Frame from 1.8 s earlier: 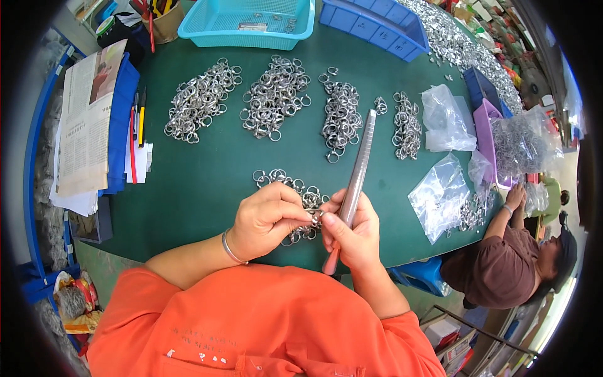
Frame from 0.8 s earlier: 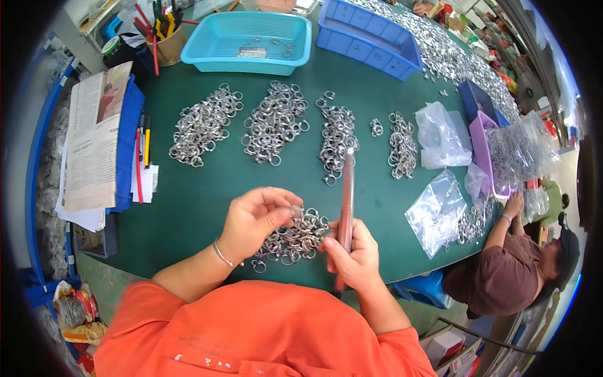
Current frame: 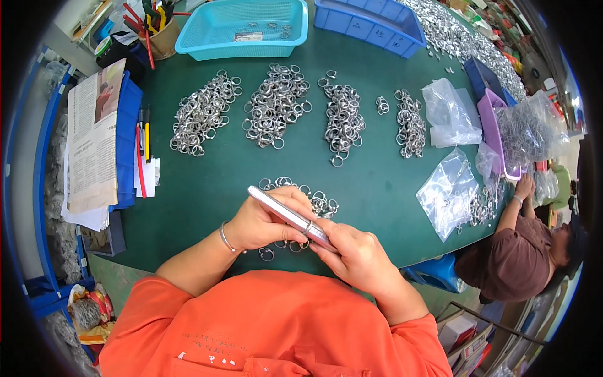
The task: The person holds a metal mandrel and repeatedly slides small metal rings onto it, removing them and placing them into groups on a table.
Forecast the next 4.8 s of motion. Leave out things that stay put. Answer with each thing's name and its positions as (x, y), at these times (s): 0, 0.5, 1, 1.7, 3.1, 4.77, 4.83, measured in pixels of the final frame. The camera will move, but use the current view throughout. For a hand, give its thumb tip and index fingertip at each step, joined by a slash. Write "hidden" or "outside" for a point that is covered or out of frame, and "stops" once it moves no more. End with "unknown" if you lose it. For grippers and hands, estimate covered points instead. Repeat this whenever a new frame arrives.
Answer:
tapered metal mandrel: (296, 221) (297, 215) (316, 206) (292, 217) (414, 150) (358, 157) (358, 156)
small silver ring: (308, 227) (305, 220) (264, 179) (309, 225) (368, 98) hidden hidden
left hand: (304, 244)/(311, 221) (305, 236)/(308, 213) (254, 161)/(260, 159) (307, 243)/(312, 217) (364, 104)/(372, 90) (271, 197)/(268, 187) (273, 200)/(269, 191)
right hand: (318, 248)/(320, 222) (314, 247)/(312, 221) (333, 234)/(337, 210) (320, 239)/(323, 217) (400, 157)/(394, 149) (337, 162)/(337, 157) (340, 163)/(340, 157)

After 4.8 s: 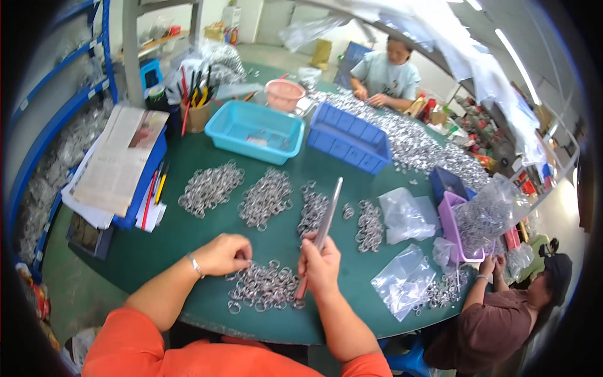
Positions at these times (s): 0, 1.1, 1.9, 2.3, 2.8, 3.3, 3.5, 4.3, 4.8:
tapered metal mandrel: (320, 238) (305, 242) (300, 241) (308, 235) (303, 240) stops
small silver ring: (247, 263) (242, 230) (269, 262) stops
left hand: (248, 265)/(247, 258) (231, 217)/(245, 220) (263, 255)/(264, 257) (262, 258)/(266, 256) (265, 267)/(270, 244) (266, 267)/(266, 256) (265, 265)/(266, 256) (265, 268)/(266, 261) (264, 263)/(267, 262)
right hand: (305, 241)/(306, 237) (289, 254)/(289, 249) (276, 269)/(282, 249) stops

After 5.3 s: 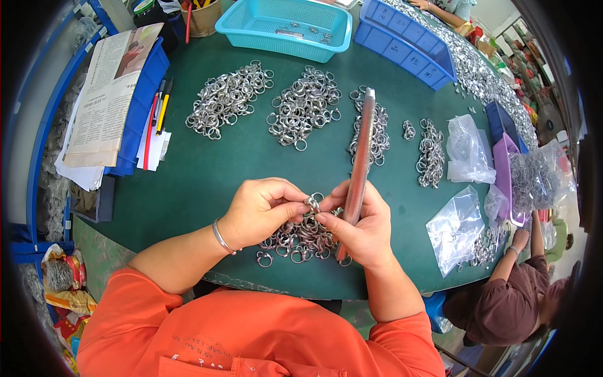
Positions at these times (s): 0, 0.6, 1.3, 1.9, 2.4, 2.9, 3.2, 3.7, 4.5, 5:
tapered metal mandrel: (358, 176) (363, 176) (365, 174) (307, 196) (289, 202) (298, 190) (296, 195) (292, 200) (285, 197) (366, 211)
small silver ring: (312, 206) (314, 205) (317, 201) (270, 147) (310, 219) (237, 125) (250, 155) (263, 173) (295, 208) (332, 64)
left hand: (301, 206)/(306, 202) (303, 198)/(306, 203) (303, 206)/(311, 193) (260, 156)/(259, 136) (298, 230)/(309, 196) (228, 123)/(242, 115) (244, 137)/(256, 135) (256, 166)/(261, 157) (292, 223)/(301, 197) (337, 36)/(336, 51)
right hand: (322, 217)/(333, 193) (325, 214)/(336, 192) (324, 211)/(336, 188) (318, 234)/(324, 212) (317, 236)/(326, 224) (322, 230)/(331, 220) (322, 229)/(330, 220) (318, 232)/(325, 227) (305, 234)/(313, 224) (355, 241)/(342, 235)

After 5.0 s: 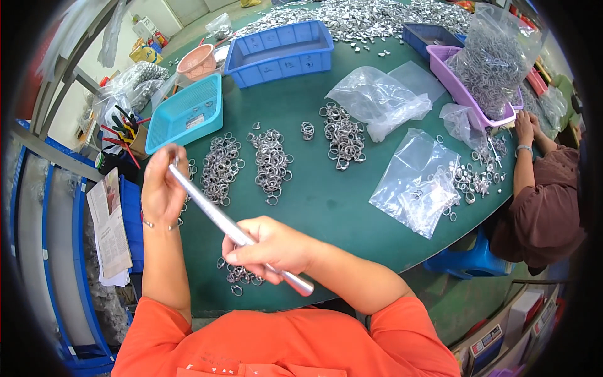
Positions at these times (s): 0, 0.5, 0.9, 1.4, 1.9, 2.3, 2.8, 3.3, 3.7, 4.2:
tapered metal mandrel: (237, 234) (376, 233) (365, 233) (300, 231) (250, 225) (258, 219) (262, 217) (264, 218) (268, 230) (268, 217)
small silver ring: (175, 160) (344, 157) hidden hidden hidden hidden hidden hidden hidden hidden
small silver ring: hidden hidden hidden (250, 242) (238, 257) (239, 252) (243, 253) (241, 252) (244, 255) (246, 252)
left hand: (161, 149)/(176, 148) (345, 159)/(344, 147) (295, 278)/(295, 265) (242, 243)/(249, 236) (226, 248)/(229, 245) (233, 254)/(234, 248) (236, 259)/(229, 251) (232, 258)/(233, 247) (241, 259)/(241, 243) (237, 249)/(244, 249)
right hand: (231, 257)/(230, 256) (356, 254)/(357, 251) (351, 254)/(352, 251) (286, 261)/(291, 250) (244, 261)/(242, 245) (241, 254)/(246, 241) (249, 235)/(255, 236) (246, 246)/(254, 239) (249, 253)/(254, 248) (249, 248)/(257, 241)

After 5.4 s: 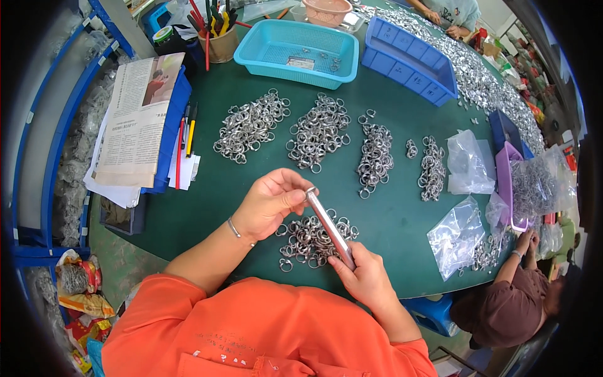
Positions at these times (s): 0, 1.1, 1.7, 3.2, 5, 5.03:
tapered metal mandrel: (332, 231) (321, 235) (302, 229) (440, 244) (368, 243) (364, 244)
small silver ring: (311, 192) (274, 173) (321, 242) hidden hidden hidden
left hand: (298, 192)/(303, 183) (268, 162)/(280, 161) (313, 254)/(321, 232) (302, 191)/(308, 186) (326, 227)/(332, 228) (326, 226)/(332, 228)
right hand: (333, 259)/(344, 250) (327, 264)/(337, 258) (322, 258)/(330, 249) (445, 231)/(431, 226) (338, 238)/(350, 234) (338, 237)/(350, 235)

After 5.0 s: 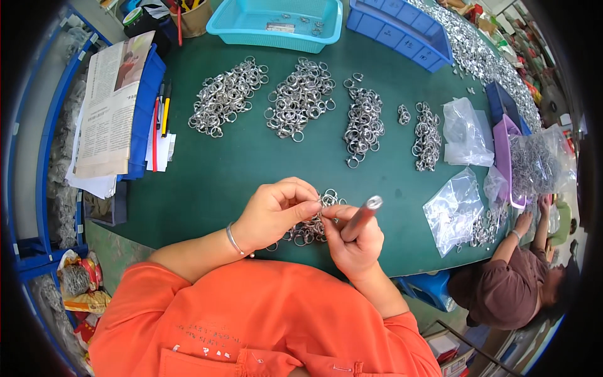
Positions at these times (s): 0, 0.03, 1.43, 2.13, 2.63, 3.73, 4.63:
tapered metal mandrel: (359, 221) (355, 223) (362, 199) (307, 212) (300, 211) (343, 216) (358, 203)
small silver ring: (320, 211) (321, 211) (296, 176) (288, 193) (295, 208) hidden hidden
small silver ring: hidden hidden hidden hidden hidden (265, 202) (314, 235)
left hand: (311, 205)/(318, 206) (312, 204)/(319, 206) (286, 174)/(297, 166) (284, 206)/(293, 176) (293, 221)/(299, 198) (269, 212)/(271, 197) (306, 240)/(309, 229)
right hand: (326, 216)/(339, 212) (326, 215)/(338, 213) (334, 218)/(341, 209) (325, 235)/(328, 221) (331, 230)/(327, 209) (344, 245)/(350, 227) (321, 231)/(334, 215)

